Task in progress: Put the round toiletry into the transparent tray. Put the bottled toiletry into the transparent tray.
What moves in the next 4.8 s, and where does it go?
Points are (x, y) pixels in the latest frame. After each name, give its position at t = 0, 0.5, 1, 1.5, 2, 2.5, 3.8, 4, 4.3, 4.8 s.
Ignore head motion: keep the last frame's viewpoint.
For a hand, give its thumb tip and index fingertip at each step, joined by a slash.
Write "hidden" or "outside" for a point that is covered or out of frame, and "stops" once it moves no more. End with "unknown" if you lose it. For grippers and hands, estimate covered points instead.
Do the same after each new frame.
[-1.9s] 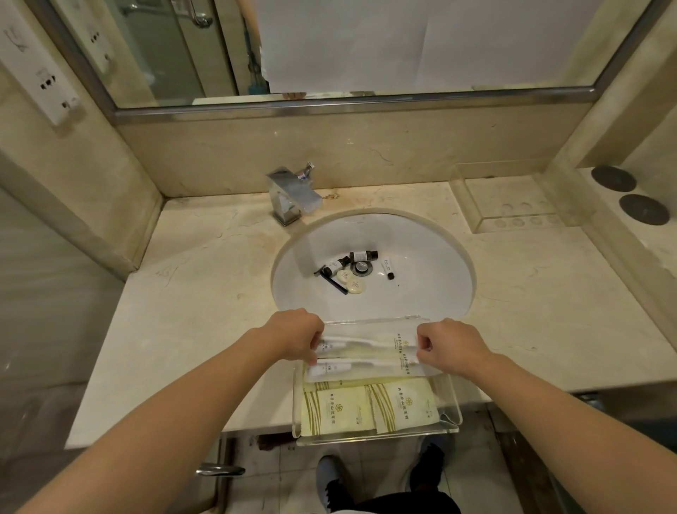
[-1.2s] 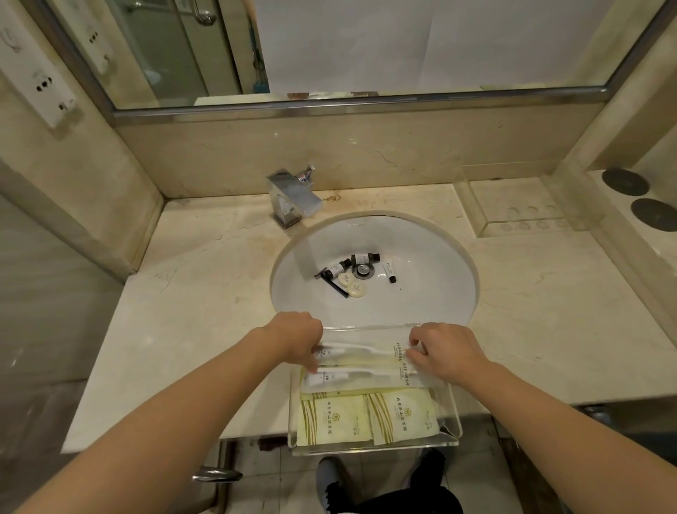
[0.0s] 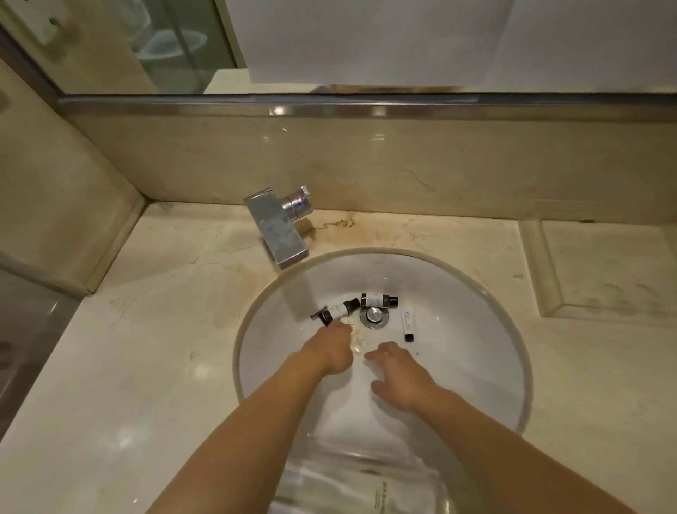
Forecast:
round wrapped soap: (355, 334) (355, 338) (355, 343) (346, 344) (313, 418) outside outside outside outside outside
round wrapped soap: (360, 347) (361, 344) (366, 356) (382, 346) (341, 404) outside outside outside outside outside
left hand: (344, 348)/(346, 337) (349, 333)/(355, 320) (351, 340)/(347, 339) (352, 356)/(352, 345) (312, 437)/(325, 416) outside/(271, 510) outside outside (294, 448)/(270, 443) (320, 343)/(309, 348)
right hand: (374, 379)/(366, 351) (366, 351)/(364, 336) (363, 359)/(368, 345) (379, 346)/(382, 337) (342, 410)/(343, 400) outside/(299, 510) outside outside (312, 480)/(316, 489) (379, 354)/(381, 344)

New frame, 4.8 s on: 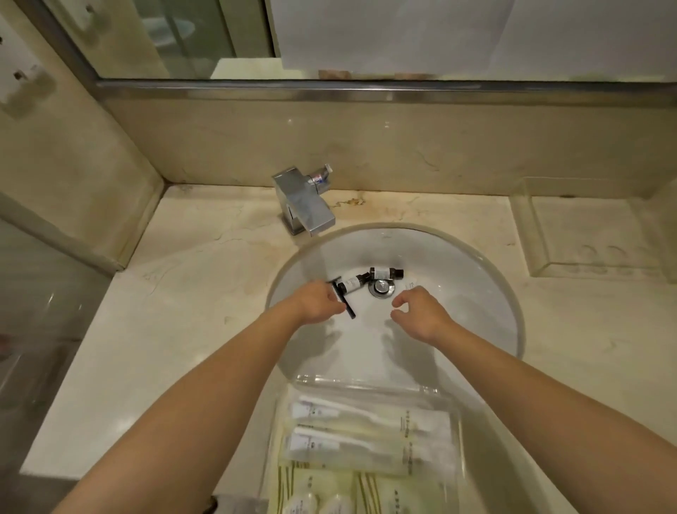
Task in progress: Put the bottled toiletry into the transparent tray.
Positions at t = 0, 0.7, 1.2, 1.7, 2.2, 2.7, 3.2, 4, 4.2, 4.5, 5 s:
small dark bottle with white label: (352, 283) (359, 282) (361, 290) (338, 315) (325, 366) (303, 442) (303, 466) (306, 468) (304, 468) stops
small dark bottle with white label: (385, 273) (381, 271) (386, 277) (385, 319) (375, 359) (357, 449) (357, 466) (355, 474) (355, 474) (362, 475) (362, 475)
left hand: (342, 303)/(332, 308) (357, 300)/(359, 295) (357, 293)/(352, 285) (332, 325)/(336, 308) (316, 379)/(315, 356) (295, 454)/(289, 434) (293, 478)/(295, 449) (299, 475)/(291, 455) (301, 481)/(289, 457) (316, 448)/(290, 436) (319, 337)/(312, 340)
right hand: (394, 311)/(394, 305) (389, 290)/(378, 285) (392, 277)/(392, 279) (390, 313)/(381, 323) (367, 379)/(376, 372) (355, 462)/(357, 447) (354, 481)/(354, 453) (354, 489)/(366, 472) (349, 486)/(359, 462) (371, 447)/(385, 432) (423, 349)/(420, 352)

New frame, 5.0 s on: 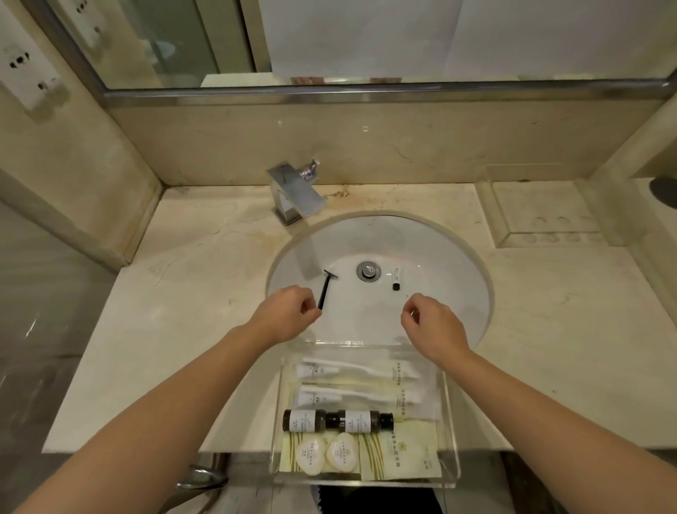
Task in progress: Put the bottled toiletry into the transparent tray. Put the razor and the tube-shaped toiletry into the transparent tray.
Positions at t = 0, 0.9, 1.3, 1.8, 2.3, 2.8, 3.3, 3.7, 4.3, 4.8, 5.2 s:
dark disposable razor: (325, 288) (326, 284) (333, 295) (342, 292) (352, 306) (369, 344) (378, 361) (375, 369) (389, 403) (398, 421) (399, 420)
small white tube with black cap: (397, 279) (397, 272) (393, 281) (393, 290) (397, 345) (392, 458) (385, 457) (392, 458) stops
left hand: (317, 308)/(310, 312) (327, 300)/(326, 299) (323, 295)/(324, 300) (328, 301)/(336, 301) (334, 323)/(344, 323) (340, 352)/(354, 360) (350, 368)/(361, 377) (349, 382)/(360, 384) (380, 415)/(391, 413) (362, 429)/(364, 408) (356, 427)/(356, 406)
right hand: (408, 311)/(406, 314) (395, 295)/(390, 285) (404, 291)/(394, 291) (398, 298)/(393, 287) (402, 352)/(410, 345) (404, 455)/(402, 445) (388, 456)/(395, 435) (389, 463)/(411, 437) (399, 410)/(401, 405) (417, 427)/(420, 427) (418, 426)/(419, 425)

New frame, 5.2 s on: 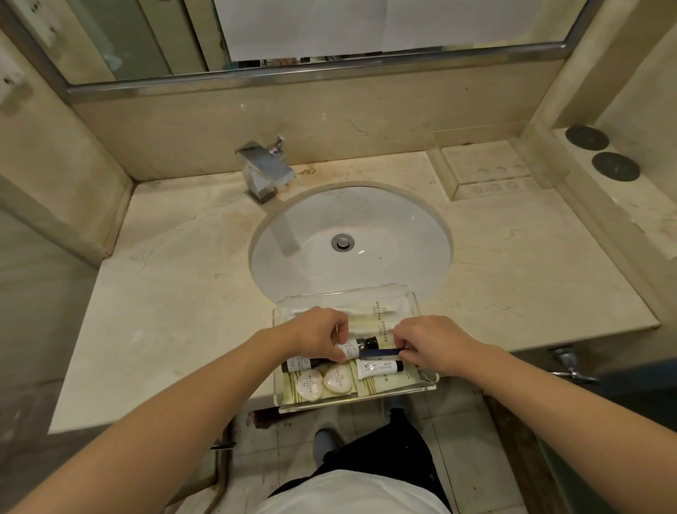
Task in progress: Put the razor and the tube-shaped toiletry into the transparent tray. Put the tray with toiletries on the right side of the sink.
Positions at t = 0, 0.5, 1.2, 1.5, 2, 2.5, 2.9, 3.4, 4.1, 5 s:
dark disposable razor: (384, 352) (386, 379) (388, 374) (386, 377) (396, 371) stops
transparent toiletry tray: (351, 349) (351, 349) (351, 349) (351, 349) (351, 349) (355, 349) (359, 338) (398, 293) (483, 248) (486, 231)
left hand: (346, 357)/(344, 340) (358, 363)/(350, 340) (363, 376)/(357, 341) (360, 373)/(355, 342) (366, 351)/(350, 328) (277, 304)/(266, 324) (282, 299)/(282, 318) (340, 248)/(337, 256) (440, 194)/(437, 207) (448, 191)/(449, 210)
right hand: (399, 348)/(400, 348) (406, 371)/(410, 368) (398, 370)/(407, 359) (388, 359)/(389, 349) (399, 324)/(401, 320) (415, 303)/(418, 310) (429, 297)/(426, 300) (483, 256)/(474, 259) (568, 216)/(559, 225) (563, 214)/(554, 219)

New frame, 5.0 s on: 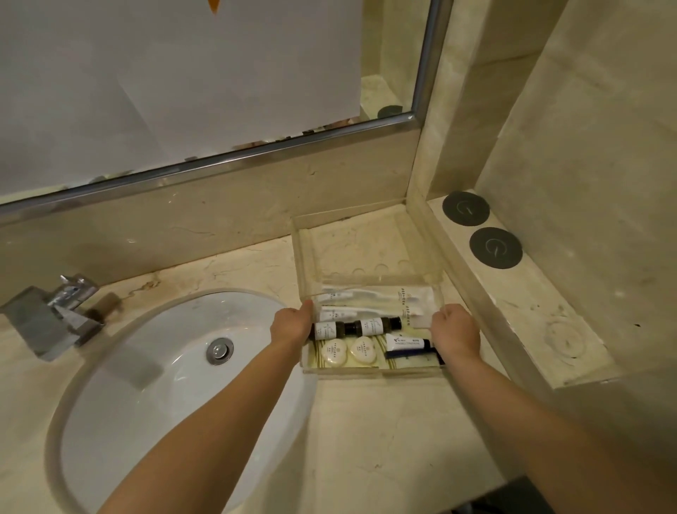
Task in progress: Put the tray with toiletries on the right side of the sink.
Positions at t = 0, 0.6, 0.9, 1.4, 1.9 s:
transparent toiletry tray: (373, 326) (355, 321) (353, 302) (350, 275) (366, 247)
left hand: (308, 300)/(313, 323) (313, 336)/(314, 347) (312, 322)/(302, 325) (308, 301)/(276, 290) (340, 280)/(327, 285)
right hand: (443, 315)/(438, 316) (426, 308)/(423, 331) (423, 308)/(410, 323) (409, 287)/(401, 294) (390, 256)/(392, 262)

